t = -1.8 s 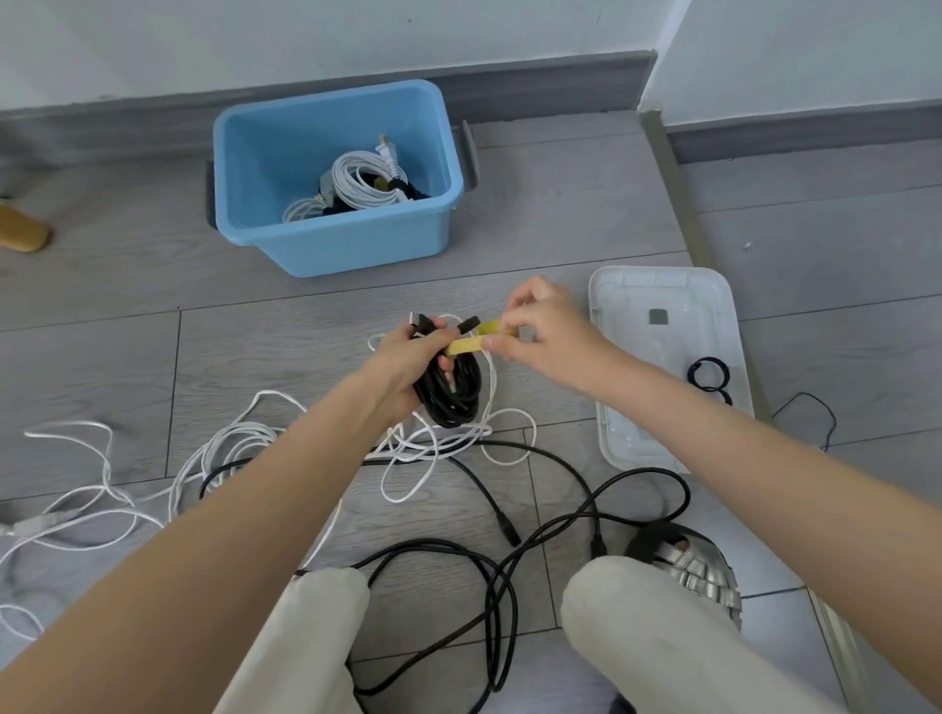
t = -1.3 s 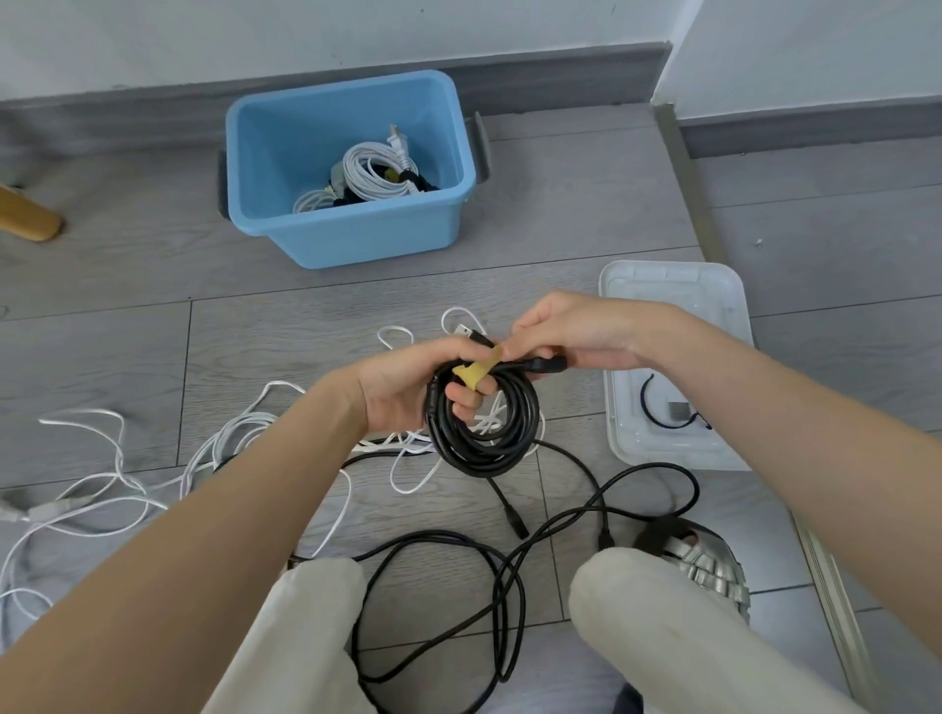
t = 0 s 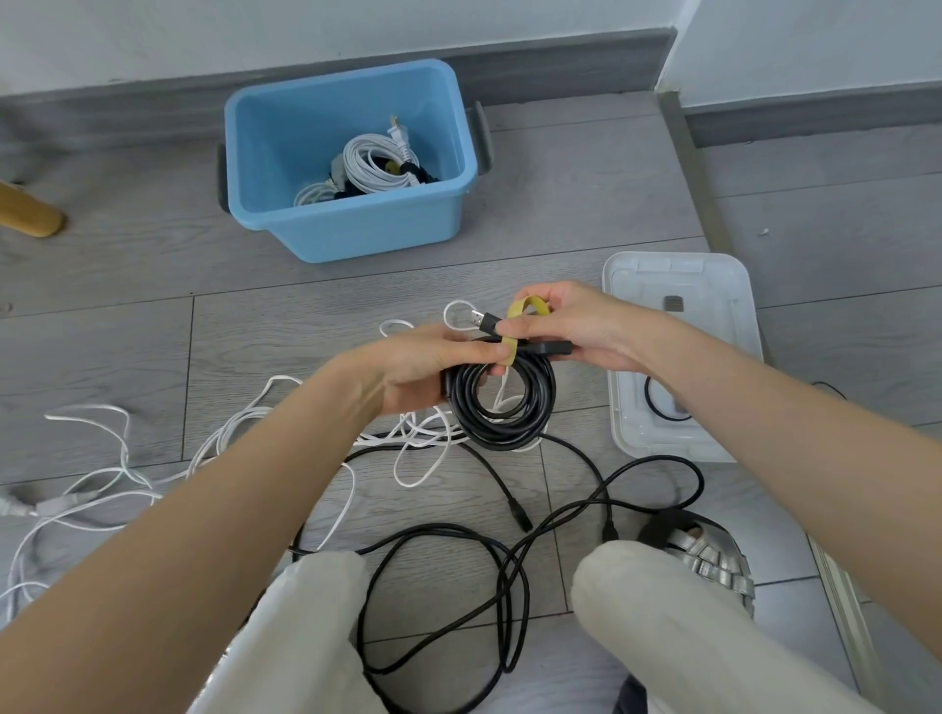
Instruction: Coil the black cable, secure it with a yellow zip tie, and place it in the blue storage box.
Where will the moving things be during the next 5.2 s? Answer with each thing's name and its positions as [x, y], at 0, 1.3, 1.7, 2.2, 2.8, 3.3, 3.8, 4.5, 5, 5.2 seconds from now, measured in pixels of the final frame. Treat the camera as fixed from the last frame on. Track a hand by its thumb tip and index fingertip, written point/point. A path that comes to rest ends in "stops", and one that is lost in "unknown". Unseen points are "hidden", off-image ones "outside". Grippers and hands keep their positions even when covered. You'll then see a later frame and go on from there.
coiled black cable: [500, 392] [511, 372] [521, 365] [520, 357] [485, 351] [468, 362] [470, 378] [457, 386] [392, 405] [350, 374]
yellow cable tie: [517, 319] [522, 319] [528, 322] [528, 318] [475, 327] [460, 344] [455, 325] [452, 348] [391, 360] [347, 335]
left hand: [512, 356]/[516, 360] [518, 360]/[520, 339] [523, 355]/[530, 334] [533, 345]/[520, 319] [481, 333]/[475, 324] [472, 339]/[467, 327] [463, 331]/[473, 341] [452, 340]/[465, 346] [402, 362]/[410, 371] [367, 345]/[380, 334]
right hand: [491, 332]/[507, 324] [504, 315]/[505, 320] [522, 312]/[507, 322] [524, 330]/[515, 334] [487, 321]/[478, 282] [481, 346]/[461, 304] [456, 329]/[462, 323] [444, 333]/[450, 333] [403, 386]/[405, 349] [364, 366]/[370, 330]

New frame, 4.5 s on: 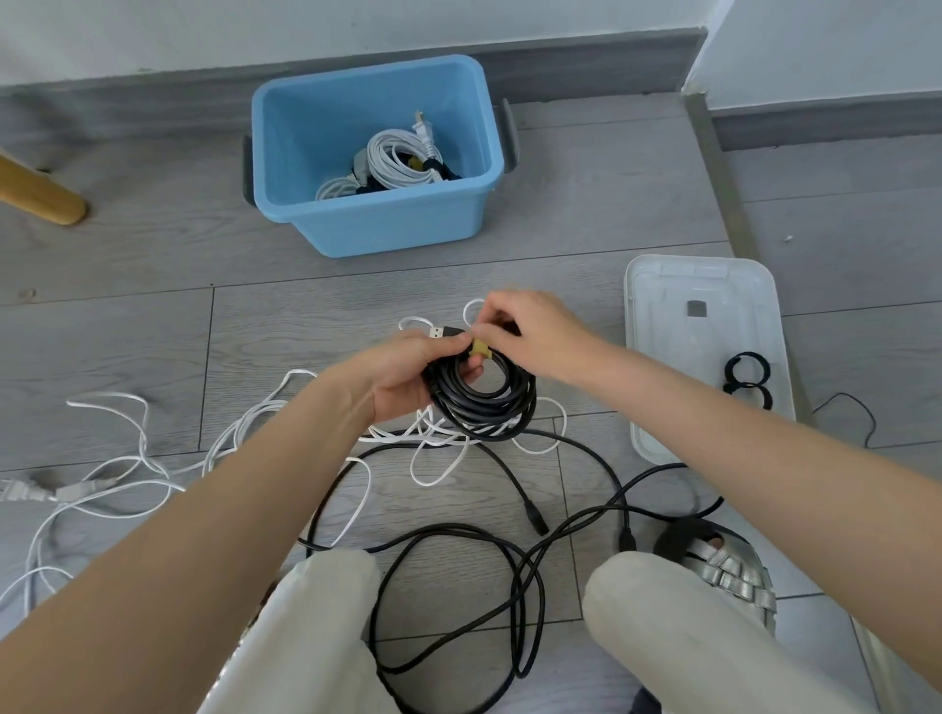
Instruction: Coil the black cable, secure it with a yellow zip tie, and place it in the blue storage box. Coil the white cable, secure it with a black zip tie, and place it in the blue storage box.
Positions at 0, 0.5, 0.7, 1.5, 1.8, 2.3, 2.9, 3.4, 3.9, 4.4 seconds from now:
coiled black cable: [481, 386] [418, 403] [380, 371] [320, 143] [288, 180] stops
yellow cable tie: [480, 347] [419, 358] [380, 331] [323, 115] [269, 177] stops
long white cable: [434, 431] [434, 431] [434, 431] [434, 431] [434, 431] [434, 431] [446, 427] [400, 186] hidden hidden
left hand: [475, 339]/[488, 346] [424, 360]/[432, 370] [390, 342]/[403, 331] [299, 259]/[285, 208] [304, 299]/[291, 244] [379, 323]/[377, 279] [420, 423]/[424, 394] [331, 253]/[358, 224] unknown
right hand: [468, 333]/[472, 332] [424, 384]/[427, 347] [387, 363]/[395, 326] [359, 121]/[378, 119] [380, 128]/[375, 131] [459, 206]/[429, 214] [492, 416]/[484, 412] [396, 109]/[400, 104] unknown

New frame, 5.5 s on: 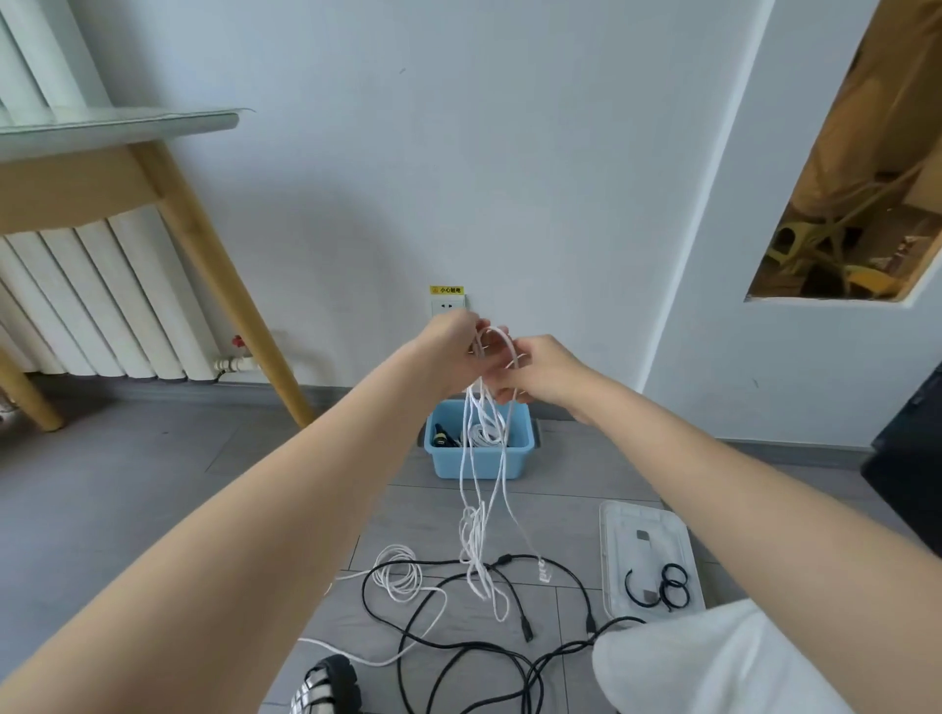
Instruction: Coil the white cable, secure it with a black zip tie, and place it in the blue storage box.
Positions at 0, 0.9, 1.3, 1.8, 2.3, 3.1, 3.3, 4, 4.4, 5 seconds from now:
long white cable: [483, 434] [437, 512] [381, 506] [481, 513] [479, 509] [557, 542] [513, 492] [518, 486] [530, 495] [461, 443]
left hand: [482, 332]/[491, 326] [500, 347]/[479, 389] [419, 349]/[414, 383] [495, 406]/[499, 438] [500, 365]/[498, 381] [521, 407]/[520, 415] [507, 443]/[515, 471] [472, 348]/[501, 355] [518, 356]/[552, 365] [475, 398]/[499, 422]
right hand: [485, 380]/[486, 373] [482, 375]/[476, 383] [502, 394]/[526, 418] [505, 430]/[535, 441] [512, 379]/[509, 386] [492, 467]/[541, 470] [514, 440]/[547, 429] [494, 424]/[465, 413] [488, 447]/[538, 481] [483, 392]/[499, 394]

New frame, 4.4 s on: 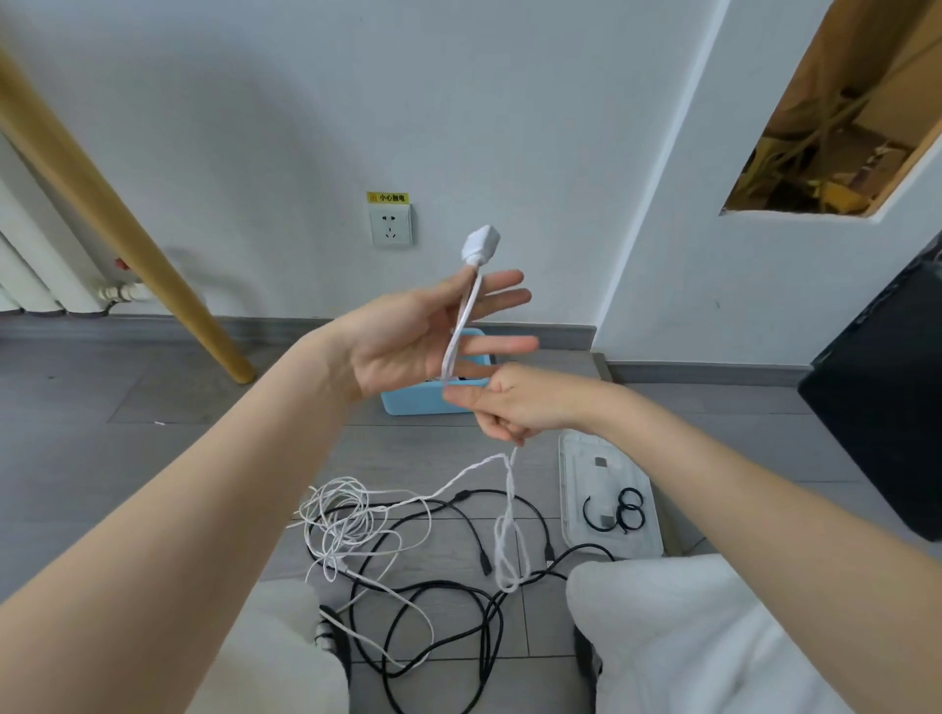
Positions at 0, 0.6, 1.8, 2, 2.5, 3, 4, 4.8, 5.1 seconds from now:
long white cable: [493, 449] [404, 386] [451, 300] [417, 321] [435, 405] [427, 365] [375, 338] [370, 345] [366, 314]
left hand: [476, 269]/[521, 281] [420, 327]/[452, 358] [263, 219]/[310, 223] [282, 232]/[328, 241] [408, 196]/[447, 200] [434, 344]/[461, 366] [283, 267]/[304, 268] [351, 315]/[386, 328] [332, 236]/[370, 240]
right hand: [438, 390]/[502, 431] [430, 319]/[451, 321] [530, 277]/[535, 296] [479, 317]/[475, 342] [396, 335]/[406, 386] [477, 330]/[493, 334] [456, 408]/[495, 418] [370, 353]/[367, 367] [386, 370]/[379, 411]

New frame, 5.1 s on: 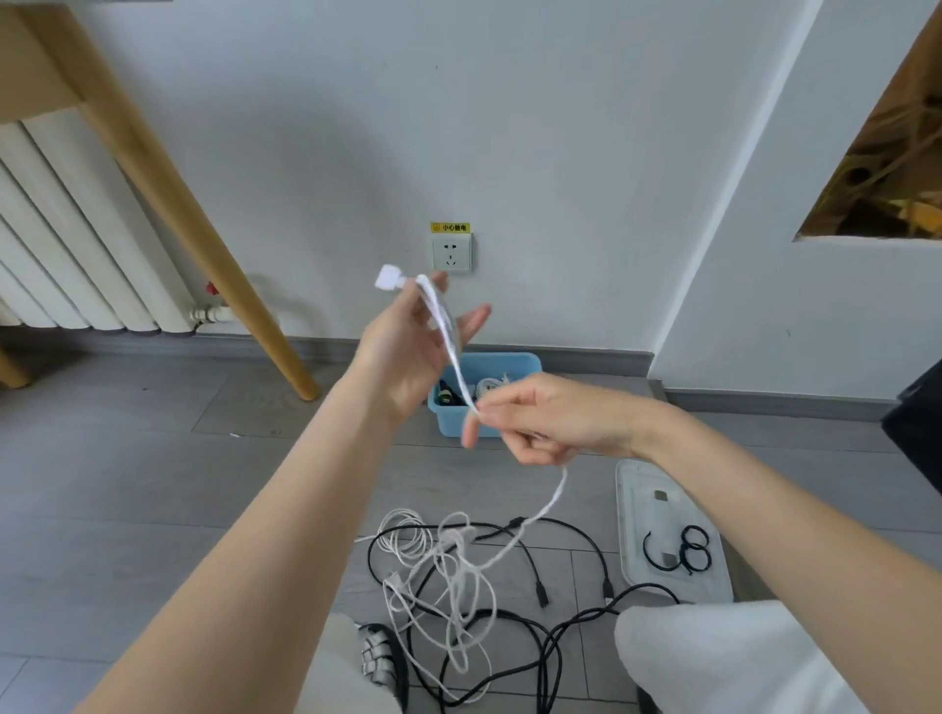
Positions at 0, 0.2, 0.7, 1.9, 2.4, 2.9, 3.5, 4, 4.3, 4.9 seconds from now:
long white cable: [453, 353] [487, 361] [504, 443] [497, 436] [481, 426] [505, 381] [442, 412] [511, 407] [517, 424] [483, 404]
left hand: [423, 279]/[454, 281] [493, 293]/[537, 298] [463, 397]/[489, 422] [450, 370]/[465, 401] [416, 302]/[461, 303] [380, 346]/[409, 371] [422, 260]/[472, 265] [523, 316]/[582, 351] [502, 340]/[555, 382] [488, 393]/[485, 432]
right hand: [475, 409]/[467, 448] [486, 431]/[556, 479] [525, 355]/[555, 370] [486, 400]/[489, 414] [510, 397]/[486, 401] [630, 297]/[596, 285] [457, 412]/[434, 398] [486, 382]/[516, 418] [498, 417]/[530, 434] [522, 347]/[528, 348]

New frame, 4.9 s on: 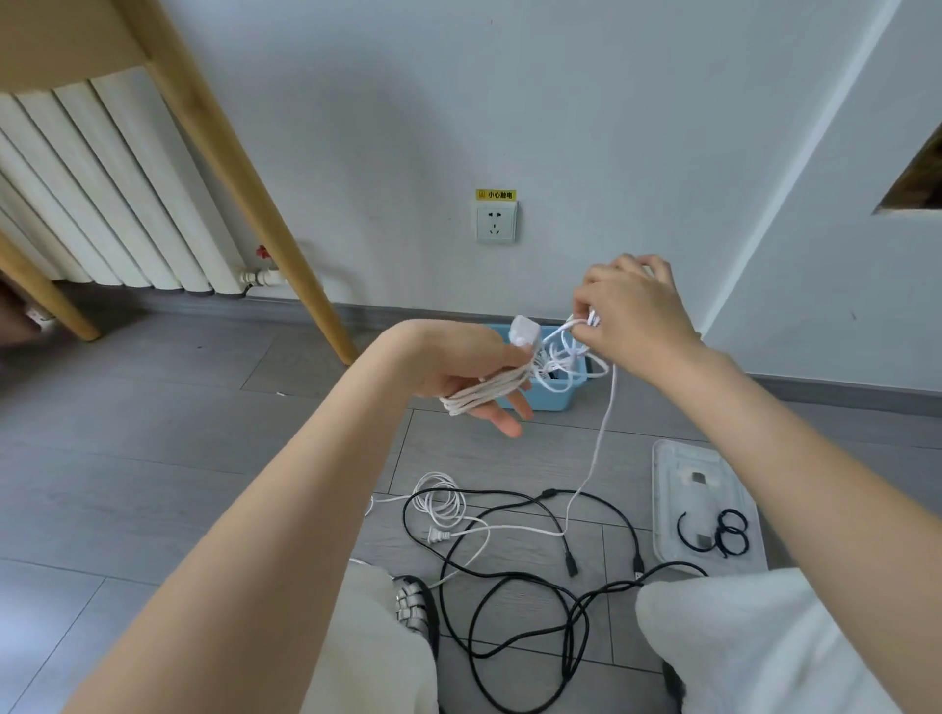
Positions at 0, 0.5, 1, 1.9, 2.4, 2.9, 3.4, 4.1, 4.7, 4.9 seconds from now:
long white cable: [530, 368] [496, 388] [533, 387] [530, 291] [534, 362] [502, 314] [525, 374] [511, 330] [534, 354] [498, 394]
left hand: [537, 356]/[531, 396] [500, 270]/[519, 296] [500, 263]/[523, 293] [509, 196]/[548, 203] [564, 321]/[592, 356] [465, 253]/[495, 257] [543, 335]/[562, 383] [489, 252]/[515, 259] [550, 326]/[581, 378] [515, 362]/[515, 385]
right hand: [571, 312]/[578, 314] [511, 366]/[518, 364] [619, 298]/[611, 305] [525, 343]/[547, 376] [575, 332]/[595, 337] [524, 348]/[480, 338] [572, 351]/[598, 360] [514, 391]/[522, 425] [558, 317]/[564, 325] [557, 341]/[570, 352]

